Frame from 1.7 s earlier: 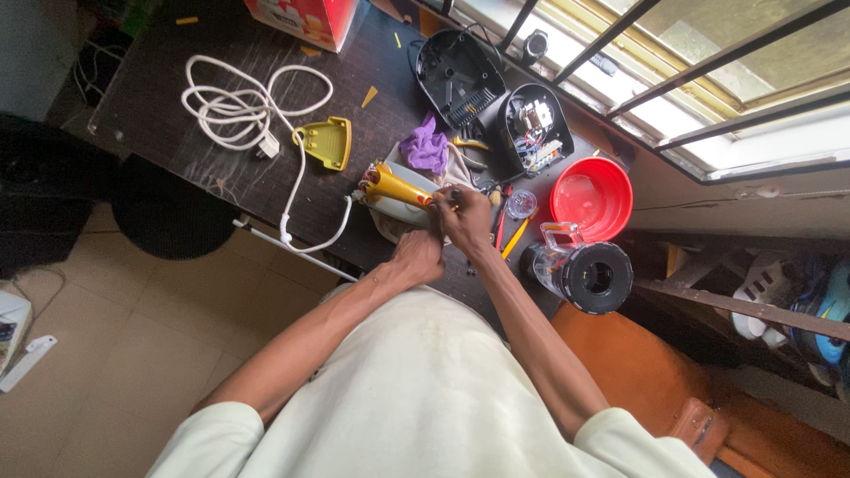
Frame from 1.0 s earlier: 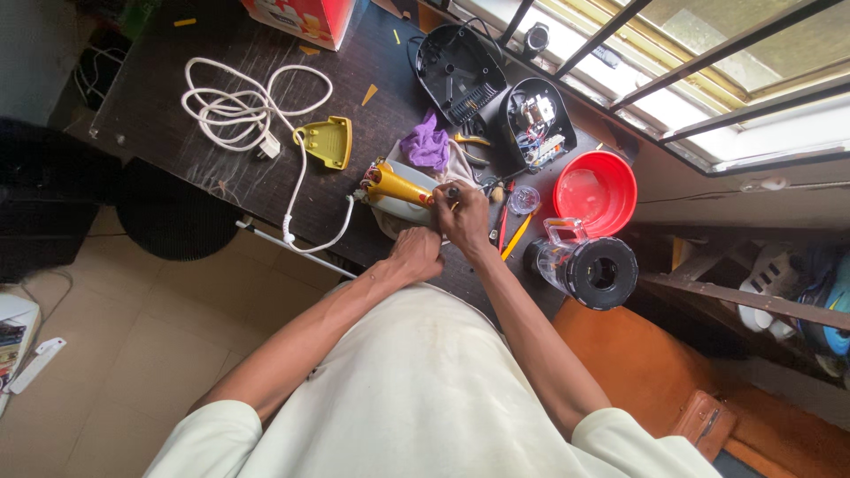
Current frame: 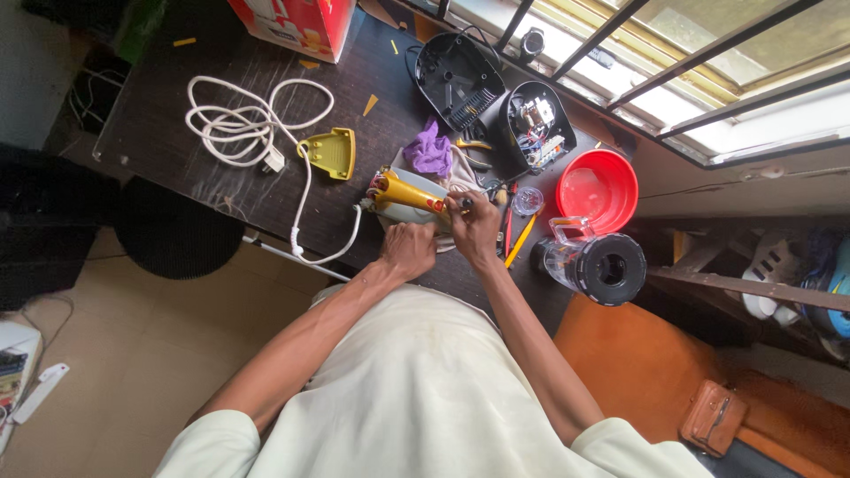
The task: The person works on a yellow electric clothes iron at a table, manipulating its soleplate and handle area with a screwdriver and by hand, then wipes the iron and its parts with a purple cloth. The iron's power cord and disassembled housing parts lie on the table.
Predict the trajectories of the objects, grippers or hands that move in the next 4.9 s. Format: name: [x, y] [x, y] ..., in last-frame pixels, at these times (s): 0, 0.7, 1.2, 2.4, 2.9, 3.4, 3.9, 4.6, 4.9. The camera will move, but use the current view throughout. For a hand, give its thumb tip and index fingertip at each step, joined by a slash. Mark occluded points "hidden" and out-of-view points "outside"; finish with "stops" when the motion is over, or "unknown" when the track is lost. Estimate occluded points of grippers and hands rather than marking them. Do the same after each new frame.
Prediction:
yellow and grey clothes iron: [413, 198] [421, 188] [422, 182] [430, 184] stops
dark-handled screwdriver: [465, 204] [474, 207] [457, 200] [463, 208] [439, 207] [446, 203] [462, 206] [453, 186] [466, 197]
left hand: [433, 240]/[429, 239] [443, 181]/[447, 173] [439, 185]/[445, 175] [443, 191]/[447, 183] [443, 193]/[443, 186] stops
right hand: [448, 199]/[451, 195] [460, 193]/[464, 189] [447, 189]/[453, 184] [453, 194]/[458, 190] [435, 196]/[444, 190] [442, 192]/[450, 186] [453, 191]/[459, 190] [442, 182]/[450, 197] [456, 187]/[461, 186]

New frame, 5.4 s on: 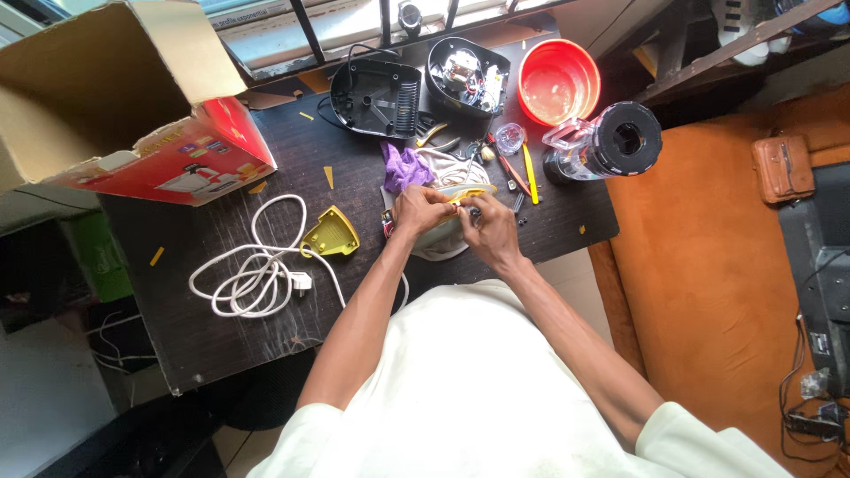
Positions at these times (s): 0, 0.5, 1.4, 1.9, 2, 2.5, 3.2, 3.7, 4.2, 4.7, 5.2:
yellow and grey clothes iron: [440, 211] [440, 217] [439, 229] [438, 228] [437, 227] [437, 223] [447, 227] [443, 228] [448, 228] stops
left hand: [453, 209]/[446, 200] [445, 210]/[442, 202] [445, 224]/[440, 216] [447, 223]/[440, 216] [447, 223]/[440, 214] [445, 222]/[438, 213] [447, 224]/[442, 219] [453, 224]/[452, 222] [462, 224]/[454, 220] [466, 228]/[461, 226] [451, 236]/[439, 212]

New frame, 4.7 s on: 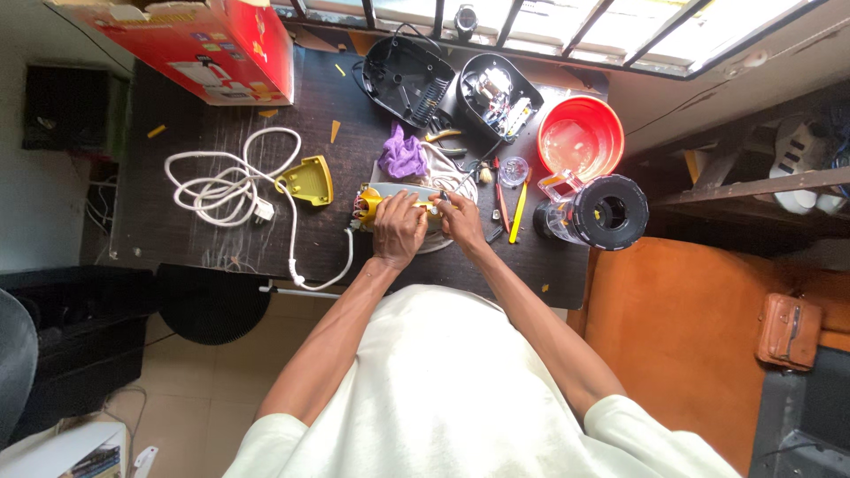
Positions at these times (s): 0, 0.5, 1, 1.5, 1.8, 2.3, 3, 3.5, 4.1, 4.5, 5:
dark-handled screwdriver: [442, 197] [433, 209] [421, 188] [427, 190] [428, 189] [443, 194] [474, 190] [451, 201] [437, 207] stops
left hand: [423, 215]/[420, 211] [403, 213]/[399, 184] [401, 215]/[399, 192] [401, 214]/[399, 192] [402, 214]/[400, 193] [406, 214]/[404, 193] [422, 207]/[419, 199] [413, 213]/[418, 191] [417, 203]/[418, 190] stops
right hand: [433, 197]/[426, 194] [422, 209]/[428, 206] [417, 208]/[422, 197] [424, 198]/[426, 201] [425, 198]/[427, 202] [431, 196]/[432, 197] [450, 186]/[446, 193] [436, 199]/[436, 191] [422, 204]/[423, 197] stops

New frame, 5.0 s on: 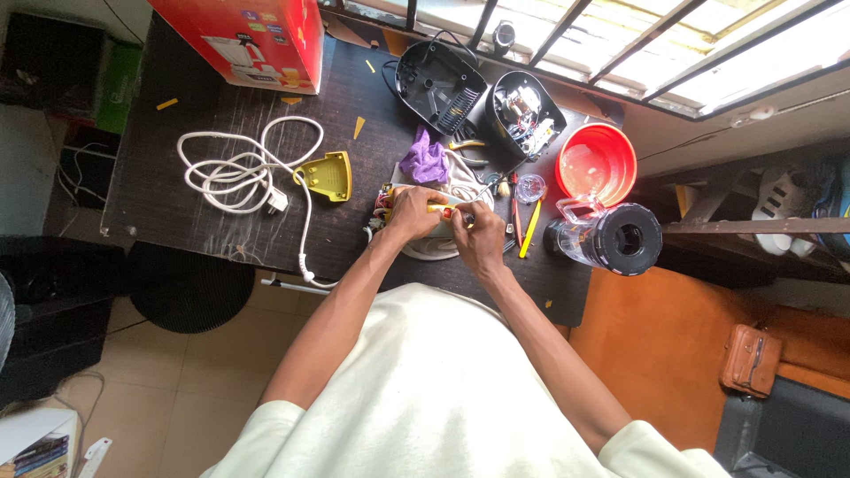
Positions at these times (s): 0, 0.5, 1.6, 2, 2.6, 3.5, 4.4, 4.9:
dark-handled screwdriver: [467, 218] [474, 219] [488, 210] [468, 200] [479, 202] [504, 221] [503, 207] [503, 207]
left hand: [443, 212]/[446, 199] [440, 211]/[447, 199] [450, 209]/[448, 197] [449, 209]/[448, 200] [447, 205]/[450, 199] [438, 218]/[450, 198] [442, 218]/[438, 193] [424, 238]/[425, 203]
right hand: [455, 212]/[458, 209] [460, 213]/[462, 208] [469, 207]/[470, 205] [456, 205]/[458, 203] [462, 204]/[463, 202] [495, 215]/[493, 212] [530, 209]/[538, 198] [429, 160]/[431, 158]

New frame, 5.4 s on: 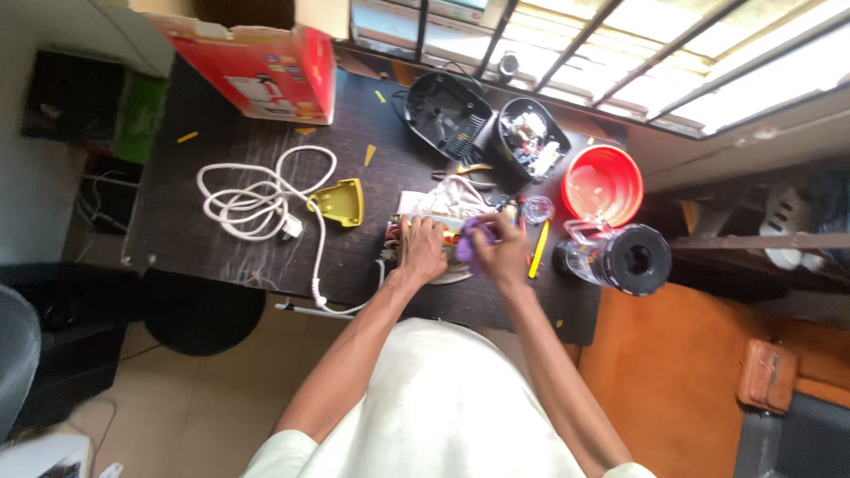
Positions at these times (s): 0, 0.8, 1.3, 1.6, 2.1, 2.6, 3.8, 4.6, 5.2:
yellow and grey clothes iron: [436, 239] [441, 237] [442, 238] [442, 238] [440, 239] [445, 244] [432, 235] [445, 234] [453, 239]
purple cloth: [471, 240] [458, 243] [456, 245] [453, 245] [454, 241] [475, 216] [400, 149] stops
left hand: [444, 255]/[442, 229] [443, 249]/[441, 228] [445, 249]/[441, 229] [441, 251]/[443, 229] [440, 249]/[444, 230] [455, 227]/[452, 210] [372, 225]/[373, 209] [430, 247]/[434, 217] [444, 249]/[448, 224]
right hand: [476, 230]/[480, 222] [458, 244]/[457, 242] [460, 244]/[457, 242] [460, 245]/[455, 242] [458, 240]/[456, 240] [477, 196]/[477, 194] [444, 202]/[446, 189] [499, 253]/[504, 245] [523, 248]/[525, 235]

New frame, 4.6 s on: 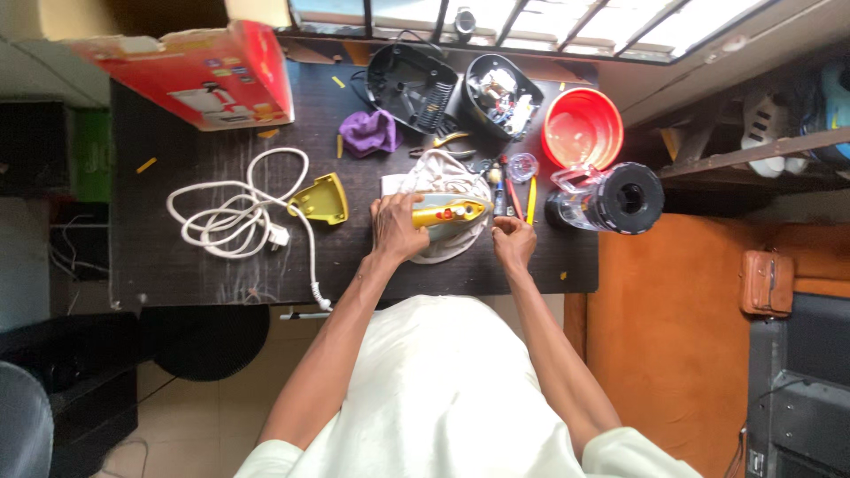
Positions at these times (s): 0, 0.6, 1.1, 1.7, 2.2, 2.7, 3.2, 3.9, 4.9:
purple cloth: [368, 133] [368, 133] [368, 133] [368, 133] [369, 127] [382, 124] [438, 134] [436, 196] [434, 200]
small white button piece: hidden hidden [447, 200] [280, 135] [272, 120] [319, 124] [426, 136] [419, 188] hidden
left hand: [422, 230]/[419, 199] [437, 229]/[436, 203] [430, 202]/[434, 188] [365, 182]/[357, 175] [282, 123]/[272, 118] [319, 112]/[318, 118] [421, 139]/[430, 145] [421, 185]/[421, 181] [442, 203]/[451, 197]
right hand: [493, 221]/[495, 213] [515, 211]/[515, 198] [455, 199]/[450, 191] [422, 172]/[416, 167] [372, 120]/[393, 120] [406, 123]/[404, 129] [483, 145]/[473, 159] [470, 187]/[454, 193] [460, 210]/[456, 196]

